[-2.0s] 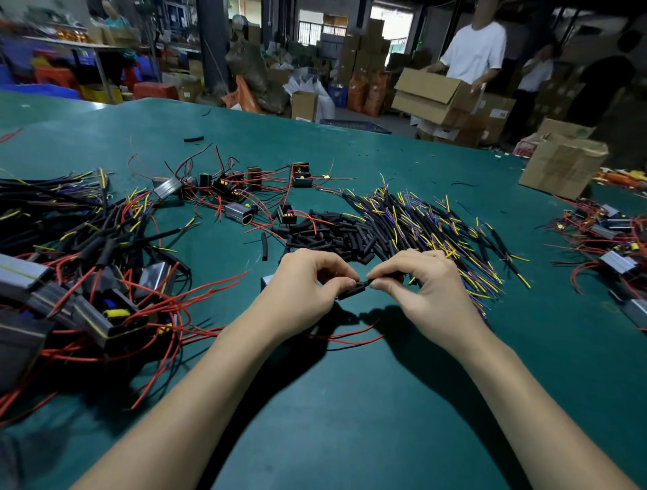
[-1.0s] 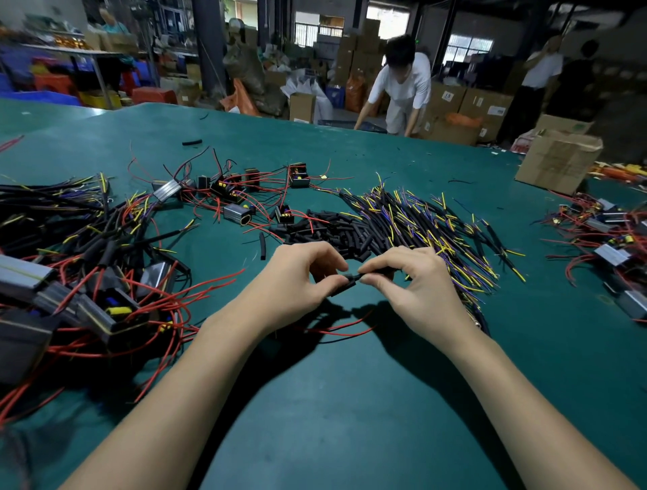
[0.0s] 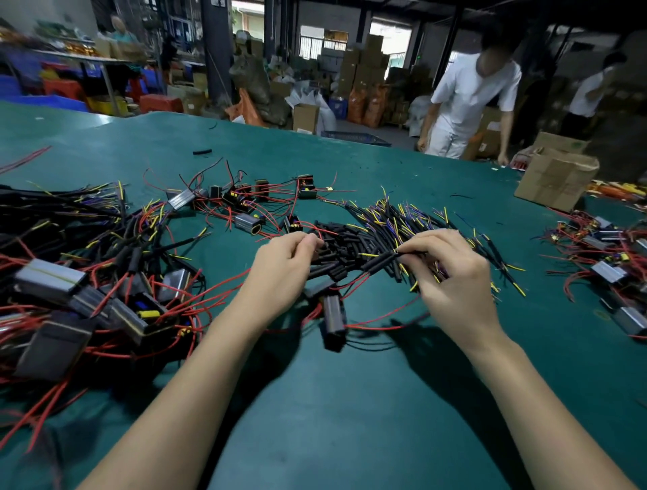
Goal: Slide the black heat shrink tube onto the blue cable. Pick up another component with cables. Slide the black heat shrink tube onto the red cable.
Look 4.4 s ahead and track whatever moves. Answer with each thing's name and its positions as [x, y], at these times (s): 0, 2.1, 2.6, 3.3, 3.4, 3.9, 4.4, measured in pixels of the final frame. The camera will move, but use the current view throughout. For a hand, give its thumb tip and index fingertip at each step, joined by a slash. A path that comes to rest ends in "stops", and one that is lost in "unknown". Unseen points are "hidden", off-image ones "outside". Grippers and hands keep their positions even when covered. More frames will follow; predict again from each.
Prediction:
grey box component with red wires: [333, 313] [90, 235] stops
black and yellow component with red wires: [292, 224] [292, 224] [291, 206] [288, 297] [292, 301] [289, 263] [311, 247]
left hand: [310, 233]/[325, 244] [268, 243]/[282, 238] [247, 237]/[262, 233] [287, 232]/[297, 232] [295, 233]/[301, 228] [291, 225]/[295, 201] [331, 219]/[334, 189]
right hand: [404, 252]/[401, 251] [282, 174]/[268, 173] [303, 196]/[306, 199] [301, 290]/[299, 293] [319, 243]/[314, 258] [298, 212]/[293, 206] [340, 197]/[334, 190]

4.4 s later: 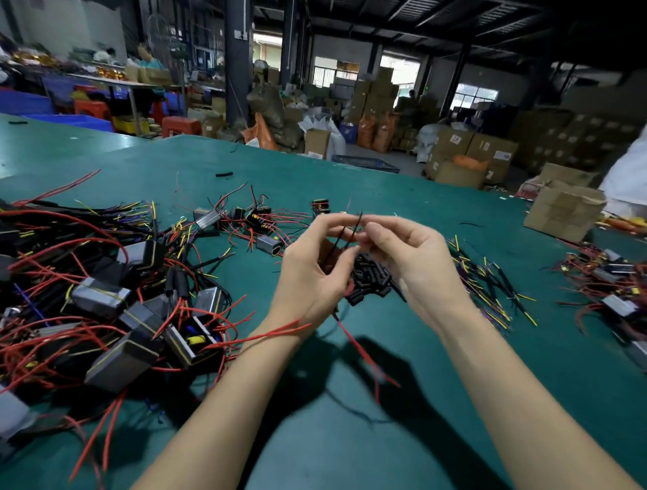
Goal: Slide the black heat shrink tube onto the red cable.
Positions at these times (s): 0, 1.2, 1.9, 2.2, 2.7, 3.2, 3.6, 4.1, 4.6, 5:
black and yellow component with red wires: [335, 273] [320, 319] [313, 335] [317, 339] hidden hidden hidden hidden hidden hidden
left hand: [355, 247]/[359, 221] [347, 285]/[356, 278] [358, 283]/[360, 287] [359, 282]/[362, 284] [365, 284]/[366, 296] [343, 279]/[342, 282] [333, 271]/[335, 273] [342, 272]/[342, 274] [349, 276]/[348, 279] [355, 282]/[356, 275]
right hand: [364, 228]/[358, 221] [370, 284]/[366, 291] [368, 295]/[362, 287] [372, 292]/[367, 280] [379, 288]/[381, 294] [411, 277]/[406, 266] [362, 273]/[363, 271] [410, 265]/[406, 271] [402, 266]/[400, 270] [403, 266]/[403, 271]

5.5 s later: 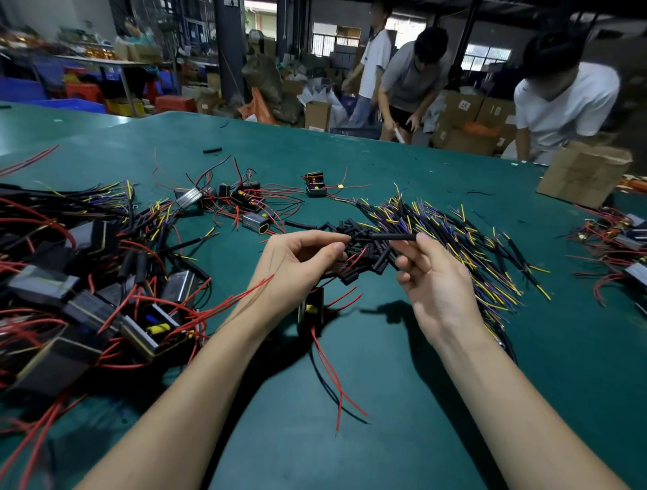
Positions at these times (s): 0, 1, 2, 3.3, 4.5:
black and yellow component with red wires: [312, 307] [314, 311] [314, 322] [306, 320] hidden
black heat shrink tube: [384, 236] [367, 251] [340, 270] [327, 268] [322, 264]
left hand: [336, 246]/[347, 238] [352, 266]/[345, 249] [350, 270]/[346, 272] [361, 261]/[333, 274] [347, 267]/[350, 275]
right hand: [414, 234]/[412, 239] [390, 236]/[383, 245] [369, 253]/[367, 257] [362, 259]/[358, 260] [400, 264]/[396, 255]

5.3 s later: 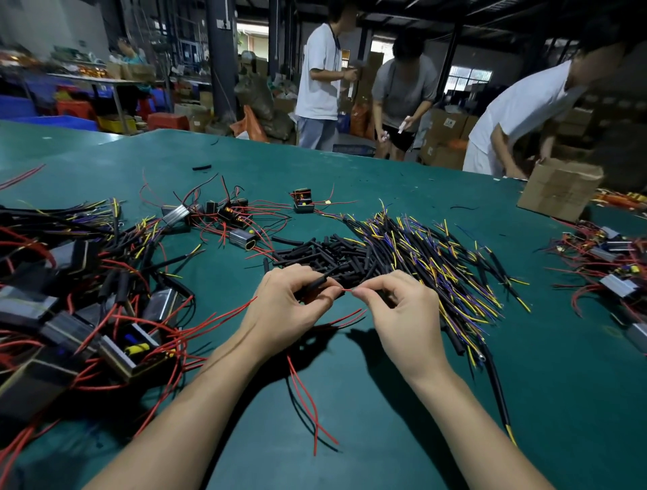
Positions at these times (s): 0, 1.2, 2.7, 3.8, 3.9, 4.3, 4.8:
black and yellow component with red wires: hidden hidden hidden [326, 326] [324, 330] [325, 324] [305, 330]
black heat shrink tube: [313, 284] [308, 283] [310, 289] [347, 285] [345, 284] [340, 288] [338, 282]
black heat shrink tube: [388, 299] [383, 271] [355, 284] [388, 281] [385, 281] [366, 290] [347, 286]
left hand: [337, 286]/[339, 294] [332, 283]/[324, 290] [341, 288]/[336, 286] [335, 298]/[339, 291] [335, 298]/[335, 294] [340, 296]/[336, 289] [333, 295]/[327, 294]
right hand: [357, 287]/[355, 292] [368, 271]/[360, 260] [368, 274]/[359, 281] [372, 276]/[371, 284] [370, 276]/[369, 285] [351, 289]/[349, 295] [365, 279]/[361, 281]

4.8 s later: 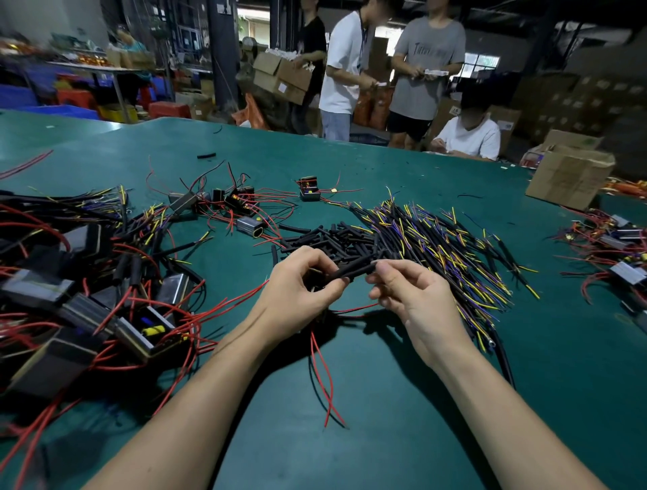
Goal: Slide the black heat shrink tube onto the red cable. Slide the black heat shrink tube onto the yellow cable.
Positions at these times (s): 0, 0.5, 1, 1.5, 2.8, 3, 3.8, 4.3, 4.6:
black and yellow component with red wires: [315, 315] [324, 325] [314, 332] [315, 330] [316, 334] [315, 332] [304, 335] [309, 339] hidden
black heat shrink tube: [358, 272] [353, 279] [349, 282] [347, 280] [333, 275] [331, 274] [318, 264] [327, 273] [334, 278]
black cable with yellow and blue wires: hidden hidden hidden hidden [413, 264] [414, 270] [376, 282] [376, 280] [384, 270]
left hand: [343, 280]/[338, 280] [364, 282]/[362, 267] [363, 283]/[360, 274] [355, 281]/[358, 276] [353, 271]/[362, 271] [349, 267]/[360, 274] [351, 262]/[350, 269] [361, 270]/[357, 277] [364, 277]/[362, 284]
right hand: [376, 264]/[372, 266] [374, 265]/[374, 271] [369, 272]/[368, 281] [372, 269]/[366, 278] [420, 261]/[417, 261] [420, 262]/[422, 262] [386, 294]/[385, 294] [368, 276]/[367, 277] [383, 264]/[382, 263]

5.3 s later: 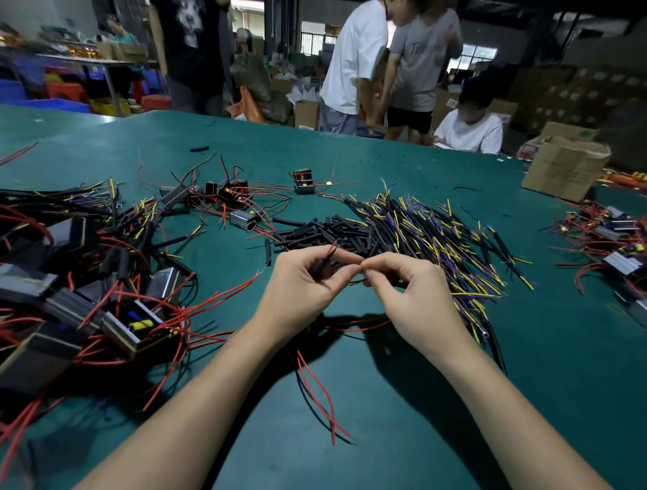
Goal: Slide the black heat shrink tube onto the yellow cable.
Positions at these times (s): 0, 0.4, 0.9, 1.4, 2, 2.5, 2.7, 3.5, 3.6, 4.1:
black heat shrink tube: hidden hidden hidden hidden [336, 260] [339, 274] [339, 275] hidden hidden hidden
black heat shrink tube: [318, 267] [321, 268] [324, 270] [318, 263] [322, 273] [328, 280] hidden hidden hidden hidden
black cable with yellow and blue wires: [368, 275] [371, 278] [373, 279] [381, 285] [386, 268] [387, 272] [388, 278] stops
left hand: [358, 267]/[363, 263] [357, 266]/[352, 275] [359, 268]/[357, 273] [348, 250]/[340, 252] [356, 256]/[352, 262] [360, 268]/[358, 266] [377, 279]/[369, 266] [369, 280]/[373, 271] [369, 280]/[375, 271] [361, 269]/[371, 262]
right hand: [365, 269]/[355, 270] [365, 268]/[358, 272] [367, 270]/[363, 278] [379, 281]/[376, 286] [381, 265]/[381, 269] [383, 271]/[381, 275] [383, 277]/[382, 283] [376, 276]/[382, 276] [376, 276]/[379, 273] [375, 274]/[376, 273]

